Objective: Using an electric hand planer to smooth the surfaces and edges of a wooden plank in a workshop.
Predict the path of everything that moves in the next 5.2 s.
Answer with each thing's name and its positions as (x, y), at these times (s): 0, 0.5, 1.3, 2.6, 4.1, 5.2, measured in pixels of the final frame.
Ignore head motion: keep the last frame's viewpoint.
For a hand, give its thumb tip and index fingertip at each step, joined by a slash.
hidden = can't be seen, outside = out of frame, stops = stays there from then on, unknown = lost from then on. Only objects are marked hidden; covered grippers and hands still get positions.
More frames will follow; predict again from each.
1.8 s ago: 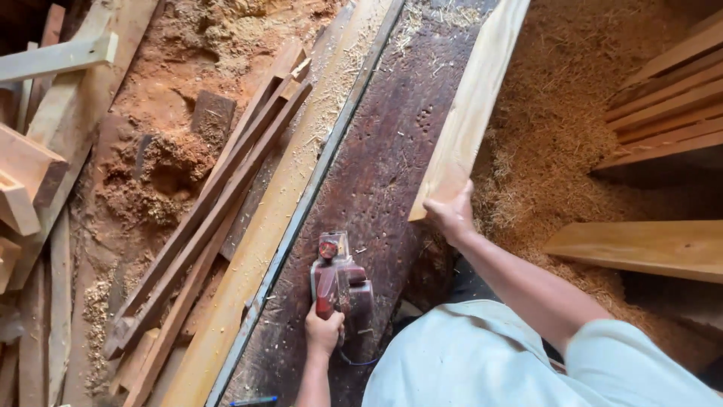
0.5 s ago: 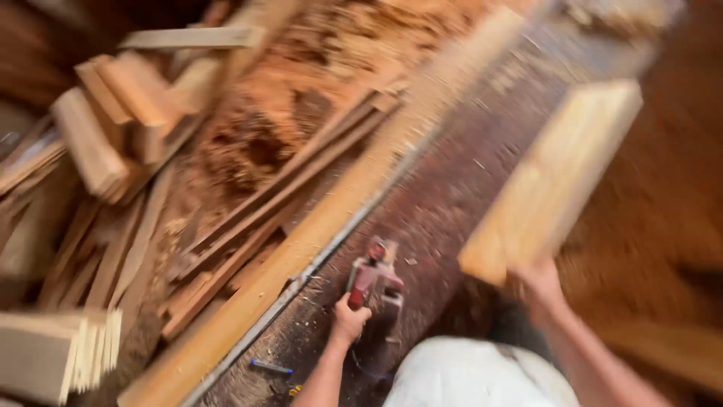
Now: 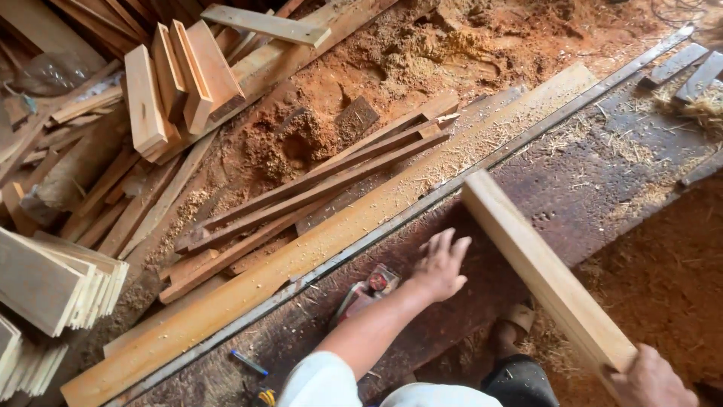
red electric hand planer: (366, 298) (366, 298) (366, 298) (473, 321) (635, 238) (506, 304)
short pale wooden plank: (550, 280) (586, 263) (601, 243) (553, 261) (544, 270) (554, 254)
left hand: (459, 279)/(464, 240) (481, 303)/(481, 283) (500, 294)/(486, 258) (447, 360)/(437, 349) (652, 217)/(621, 241) (485, 318)/(475, 331)
right hand: (603, 370)/(636, 370) (636, 258)/(629, 230) (570, 237)/(611, 242) (489, 299)/(536, 289) (485, 299)/(543, 288) (502, 305)/(516, 292)

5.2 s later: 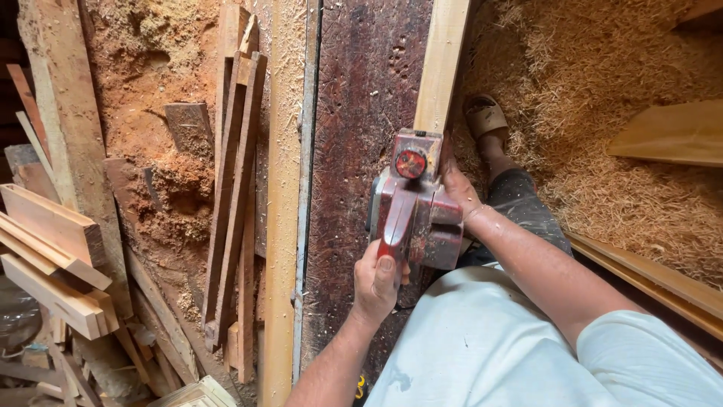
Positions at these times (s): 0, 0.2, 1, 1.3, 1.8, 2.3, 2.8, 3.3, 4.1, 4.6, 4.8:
red electric hand planer: (411, 203) (427, 147) outside (335, 78) (351, 272) (350, 280) (351, 280) (347, 276) (390, 234) (394, 198) (391, 162)
short pale wooden plank: (438, 74) (446, 38) (447, 59) (448, 42) (429, 52) (423, 23) (395, 56) (421, 84) (435, 98) (436, 76) (436, 63)
left hand: (390, 255)/(404, 257) (403, 187)/(416, 198) outside (314, 92)/(336, 124) (339, 290)/(355, 288) (337, 290)/(354, 287) (338, 294)/(354, 289) (339, 291)/(357, 298) (376, 268)/(391, 274) (383, 233)/(395, 246) (381, 195)/(395, 211)
right hand: (438, 167)/(441, 141) (438, 166)/(420, 168) (435, 178)/(430, 144) (415, 208)/(440, 152) (406, 183)/(431, 149) (386, 115)/(428, 66) (380, 131)/(411, 80) (419, 196)/(429, 160) (450, 160)/(456, 152) stops

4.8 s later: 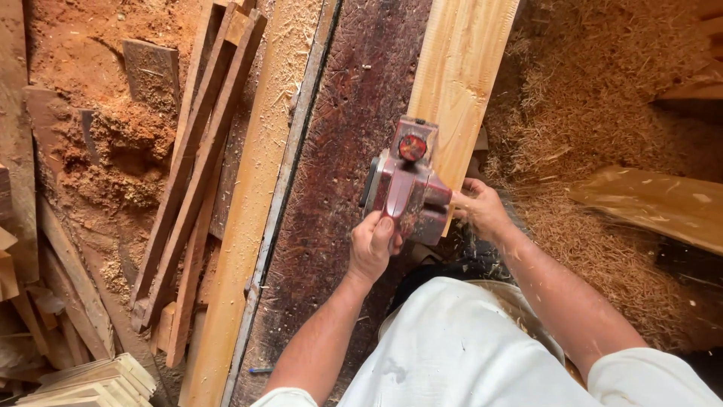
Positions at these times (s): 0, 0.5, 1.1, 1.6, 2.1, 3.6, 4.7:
red electric hand planer: (407, 184) (452, 37) outside (327, 263) (322, 294) (306, 318) (327, 301)
short pale wooden plank: (461, 85) (464, 92) (464, 79) (466, 97) (442, 225) (366, 135) (408, 108)
left hand: (391, 218)/(397, 234) (442, 45)/(441, 85) outside (305, 285)/(326, 296) (303, 309)/(320, 317) (233, 292)/(203, 282) (345, 329)/(332, 321)
right hand: (449, 191)/(455, 180) (447, 199)/(454, 184) (459, 205)/(460, 191) (475, 224)/(465, 210) (534, 312)/(481, 211) (395, 164)/(409, 134) (382, 237)/(419, 192)

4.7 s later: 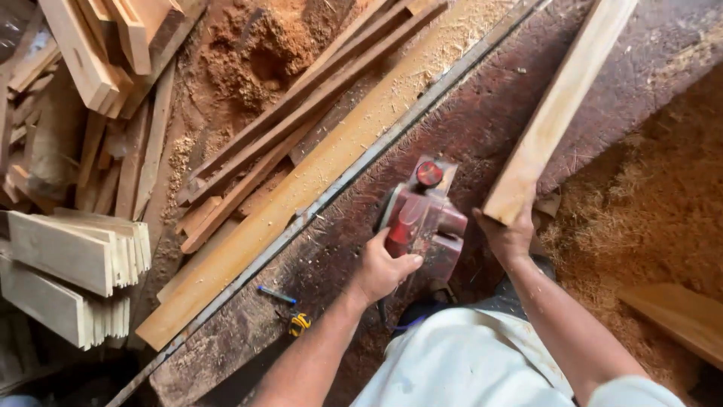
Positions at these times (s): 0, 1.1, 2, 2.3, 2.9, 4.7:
red electric hand planer: (420, 220) (530, 156) outside (395, 182) (374, 227) hidden
short pale wooden plank: (561, 102) (551, 88) (549, 72) (563, 57) (542, 131) (594, 141)
left hand: (420, 255)/(408, 246) (501, 203)/(491, 198) outside (400, 190)/(395, 180) (370, 248)/(372, 238) unknown
right hand: (468, 209)/(522, 185) (476, 202)/(521, 176) (468, 205)/(521, 175) (482, 169)/(526, 152) (492, 219)/(518, 207) (623, 222)/(614, 184)

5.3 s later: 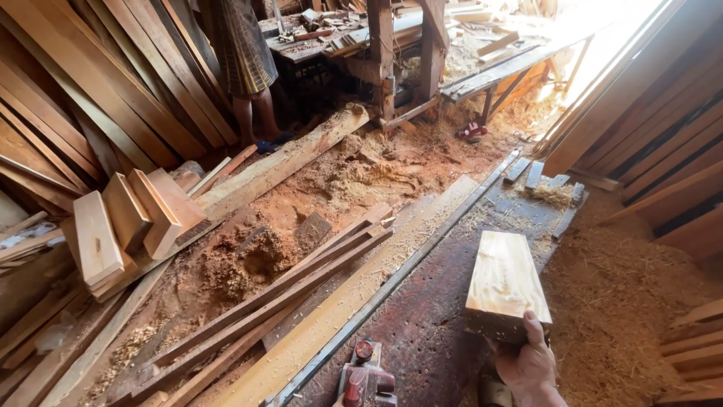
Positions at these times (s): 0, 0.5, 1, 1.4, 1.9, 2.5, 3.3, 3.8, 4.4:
short pale wooden plank: (507, 280) (495, 265) (491, 260) (494, 265) (499, 268) (507, 274) (506, 268) (507, 271) (480, 285)
right hand: (528, 314)/(524, 301) (491, 272)/(518, 262) (469, 279)/(495, 257) (478, 283)/(505, 266) (507, 288)/(516, 283) (526, 301)/(520, 297) (513, 297)/(510, 296) (516, 297)/(509, 294) (454, 378)/(486, 355)

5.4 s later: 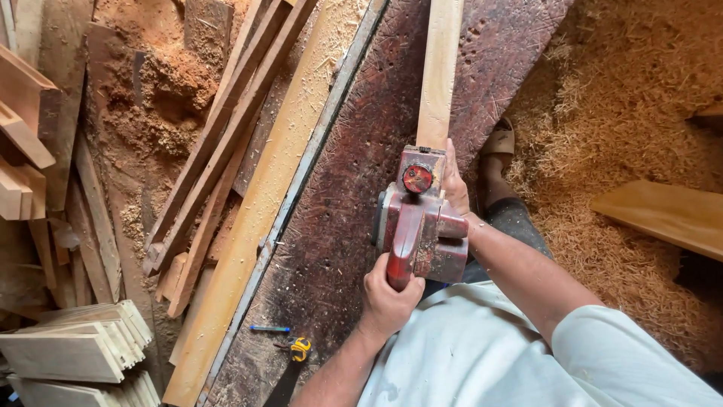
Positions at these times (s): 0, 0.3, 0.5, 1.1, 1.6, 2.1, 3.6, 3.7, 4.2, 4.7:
red electric hand planer: (420, 220) (423, 196) (429, 160) outside outside (325, 174) (328, 242) stops
short pale wooden plank: (438, 79) (439, 74) (440, 61) (442, 40) (441, 48) (439, 18) (446, 195) (451, 196) (445, 177) (448, 171)
left hand: (415, 280)/(405, 271) (418, 254)/(408, 246) (423, 217)/(412, 211) (444, 21)/(438, 23) outside (325, 199)/(325, 190) (327, 269)/(325, 261) (327, 270)/(326, 258) (324, 267)/(322, 258) (324, 266)/(320, 260)
right hand: (424, 191)/(452, 155) (420, 205)/(439, 175) (418, 208)/(434, 181) (414, 194)/(452, 149) (411, 196)/(451, 152) (400, 163)/(452, 121) (550, 293)/(501, 189) (562, 294)/(491, 189) (556, 250)/(457, 174) (545, 239)/(455, 175)

